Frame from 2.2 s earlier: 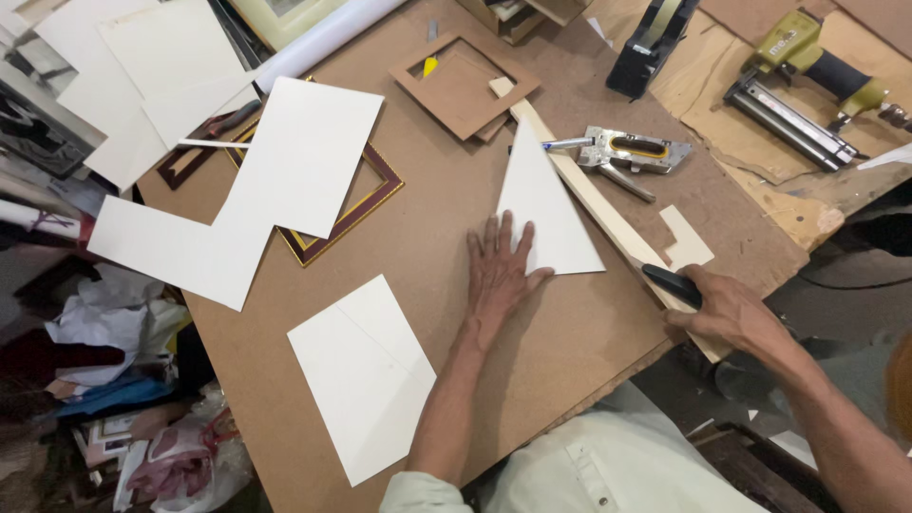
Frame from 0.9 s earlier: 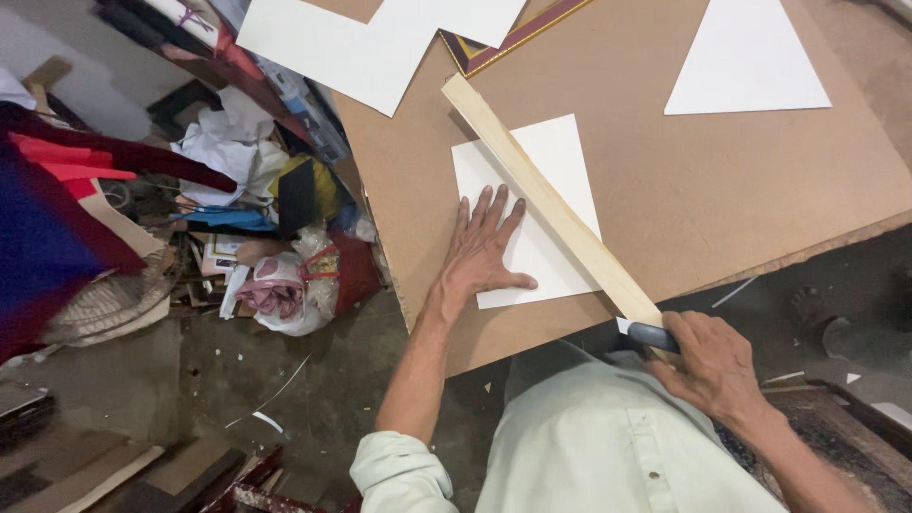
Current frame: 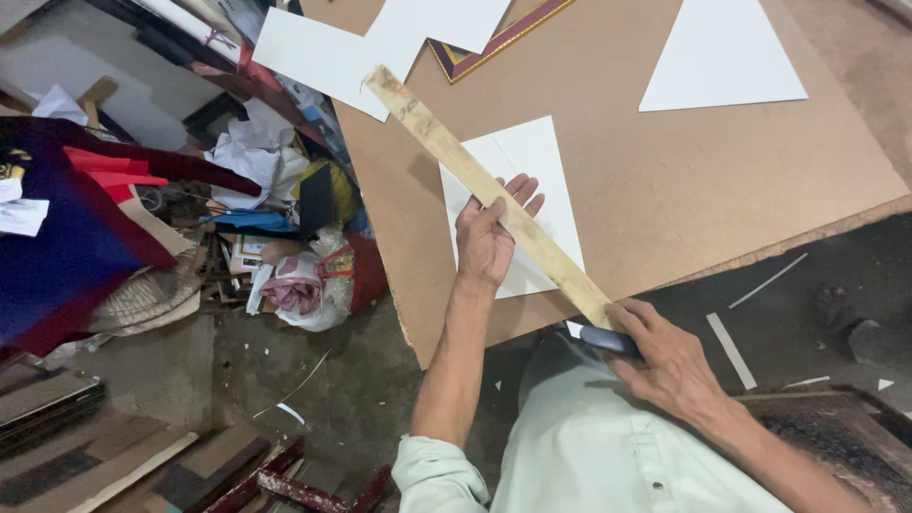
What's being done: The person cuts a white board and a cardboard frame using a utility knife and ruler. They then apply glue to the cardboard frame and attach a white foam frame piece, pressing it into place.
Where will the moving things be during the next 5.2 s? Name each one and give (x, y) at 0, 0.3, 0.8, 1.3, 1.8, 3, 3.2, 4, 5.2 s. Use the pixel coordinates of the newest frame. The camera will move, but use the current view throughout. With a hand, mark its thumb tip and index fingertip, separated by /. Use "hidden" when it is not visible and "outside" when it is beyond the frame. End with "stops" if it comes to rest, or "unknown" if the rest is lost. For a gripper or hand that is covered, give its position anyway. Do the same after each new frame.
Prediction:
wooden ruler: (499, 204) (510, 193) (530, 219) (524, 221) (525, 218) (539, 239) stops
utility knife: (606, 339) (589, 318) (594, 333) (578, 336) (581, 335) (533, 154) (500, 130) (499, 134) (518, 128)
left hand: (503, 196)/(505, 177) (509, 184)/(512, 169) (528, 202)/(481, 145) (523, 205)/(478, 147) (529, 244)/(480, 149) (528, 241)/(477, 143) (529, 239)/(476, 145) (534, 240)/(484, 144) (534, 240)/(494, 147)
right hand: (613, 363)/(613, 312) (582, 353)/(602, 299) (598, 361)/(610, 319) (585, 366)/(597, 321) (591, 362)/(601, 325) (550, 189)/(542, 147) (516, 152)/(500, 126) (524, 154)/(511, 143) (539, 152)/(520, 118)

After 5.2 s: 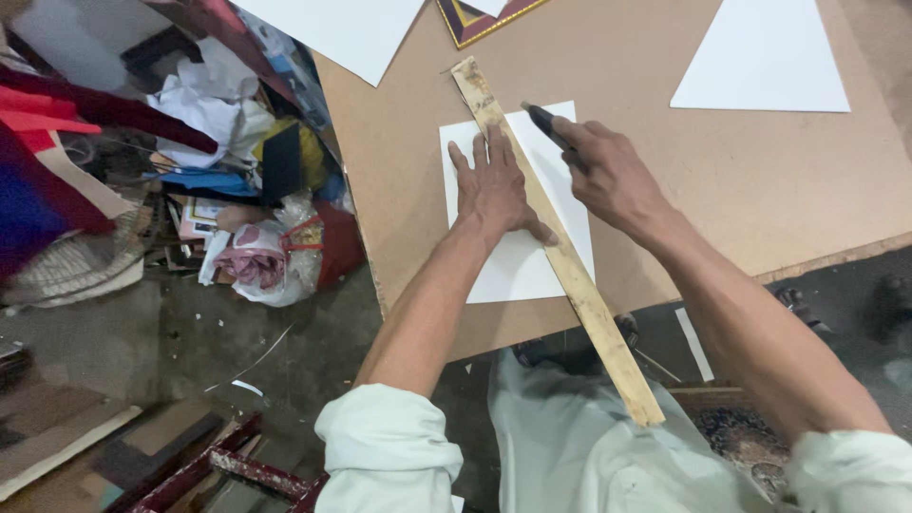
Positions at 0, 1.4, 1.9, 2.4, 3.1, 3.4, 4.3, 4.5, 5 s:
wooden ruler: (556, 245) (553, 233) (692, 197) (589, 248) (495, 253) (499, 257) (493, 233) stops
utility knife: (550, 128) (639, 350) (754, 353) (698, 399) (578, 360) (595, 374) (565, 365) stops
white board: (517, 204) (517, 204) (462, 248) (479, 235) (490, 224) stops
left hand: (548, 251)/(512, 141) (521, 238)/(467, 211) (437, 280)/(425, 223) (471, 283)/(471, 226) (479, 227)/(447, 180) (479, 225)/(447, 178) (503, 258)/(446, 171) stops
right hand: (570, 158)/(553, 117) (632, 379)/(657, 360) (733, 379)/(763, 378) (684, 423)/(711, 407) (586, 387)/(599, 364) (602, 401)/(619, 376) (595, 403)/(596, 373) stops

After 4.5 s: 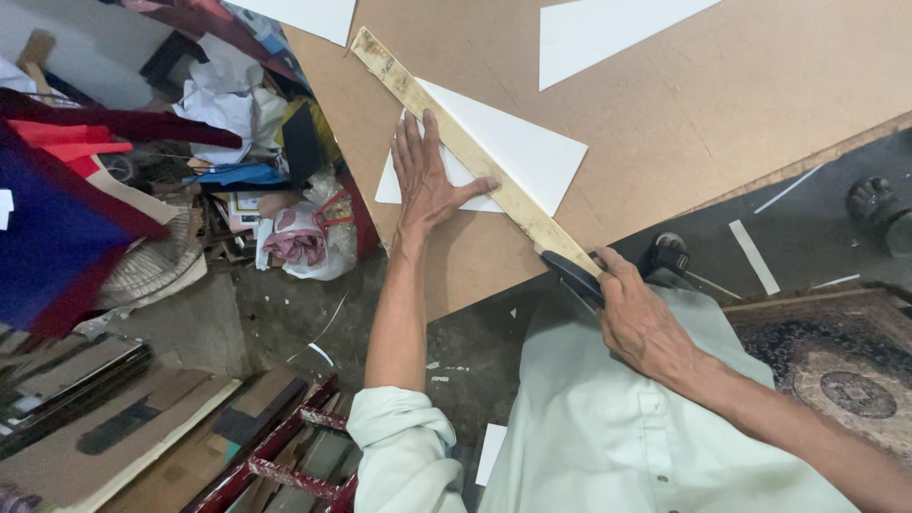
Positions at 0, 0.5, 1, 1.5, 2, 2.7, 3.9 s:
wooden ruler: (477, 161) (476, 161) (495, 185) (486, 181) stops
utility knife: (574, 278) (580, 276) (541, 174) (412, 81) (414, 77) (437, 111) (461, 59)
left hand: (499, 190)/(425, 113) (500, 189)/(425, 111) (496, 195)/(416, 112) (498, 206)/(417, 115) stops
right hand: (607, 306)/(605, 279) (608, 307)/(607, 273) (550, 204)/(547, 157) (426, 96)/(419, 81) (421, 86)/(413, 70) (466, 129)/(447, 116) (475, 86)/(472, 42)

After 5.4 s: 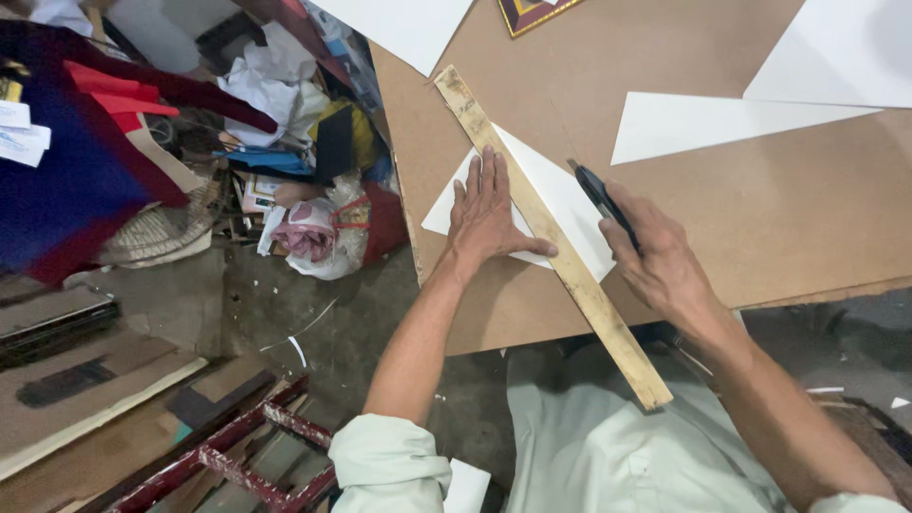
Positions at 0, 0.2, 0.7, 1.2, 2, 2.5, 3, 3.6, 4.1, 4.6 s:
wooden ruler: (550, 239) (542, 232) (549, 234) (549, 229) (553, 233) (553, 218) (654, 93) (678, 63) stops
utility knife: (603, 201) (607, 171) (544, 142) (512, 132) (752, 333) (676, 306) (833, 154) (683, 200) (709, 113) (709, 113)
white board: (522, 208) (522, 208) (522, 208) (522, 208) (522, 208) (508, 219) (501, 246) outside outside outside
left hand: (553, 257)/(493, 151) (555, 265)/(495, 161) (557, 262)/(495, 154) (558, 264)/(504, 158) (562, 268)/(504, 163) (522, 199)/(430, 160) (446, 247)/(437, 242) outside (637, 98)/(618, 58) outside
right hand: (602, 221)/(608, 180) (613, 201)/(615, 157) (549, 159)/(539, 127) (526, 157)/(514, 140) (734, 370)/(760, 314) (682, 357)/(700, 333) (843, 194)/(871, 168) (677, 227)/(683, 205) outside outside

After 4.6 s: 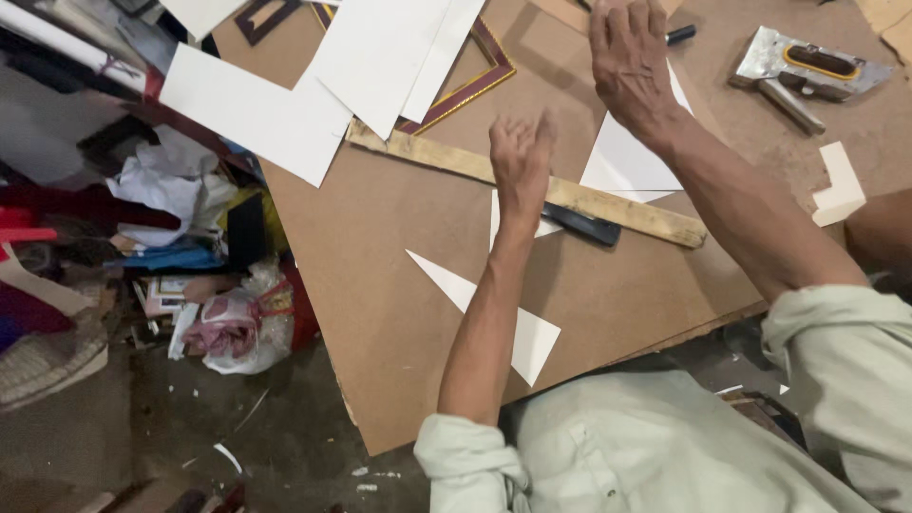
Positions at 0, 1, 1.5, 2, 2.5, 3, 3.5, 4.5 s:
utility knife: (580, 224) (597, 230) (552, 329) (501, 360) (509, 377) (506, 382) (496, 371) (479, 429)
brown cardboard frame: (591, 11) (420, 349) (407, 365) (402, 349) (407, 345) (409, 342) (410, 343) (413, 334)
left hand: (553, 116)/(512, 109) (383, 381)/(389, 371) (479, 411)/(445, 323) (485, 406)/(455, 313) (485, 405)/(458, 311) (487, 402)/(462, 310) (491, 402)/(461, 308) (477, 410)/(473, 317)
right hand: (613, 57)/(604, 16) (600, 273)/(600, 247) (522, 377)/(535, 336) (517, 419)/(481, 374) (531, 430)/(493, 376) (539, 437)/(502, 378) (529, 413)/(498, 365) (526, 438)/(504, 395)

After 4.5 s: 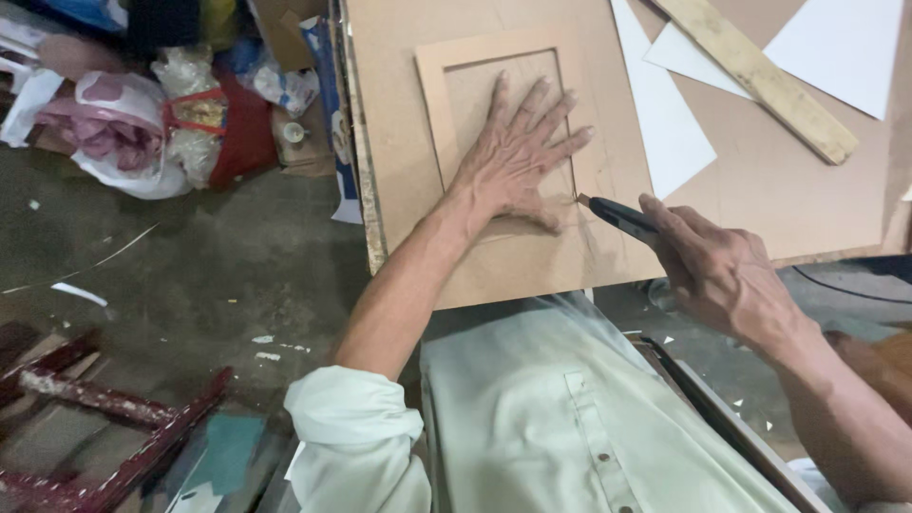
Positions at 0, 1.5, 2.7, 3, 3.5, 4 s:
utility knife: (627, 222) (635, 207) (862, 180) stops
brown cardboard frame: (510, 131) (526, 144) (526, 117) (542, 139) (545, 114) (546, 103)
left hand: (555, 238)/(587, 129) (532, 252)/(597, 152) (584, 245)/(579, 182) (495, 179)/(461, 158) (463, 171)/(437, 130) (476, 166)/(459, 126)
right hand: (655, 251)/(645, 200) (667, 255)/(609, 220) (590, 209)/(612, 164) (582, 201)/(628, 154) (622, 176)/(623, 150) (619, 176)/(626, 140)

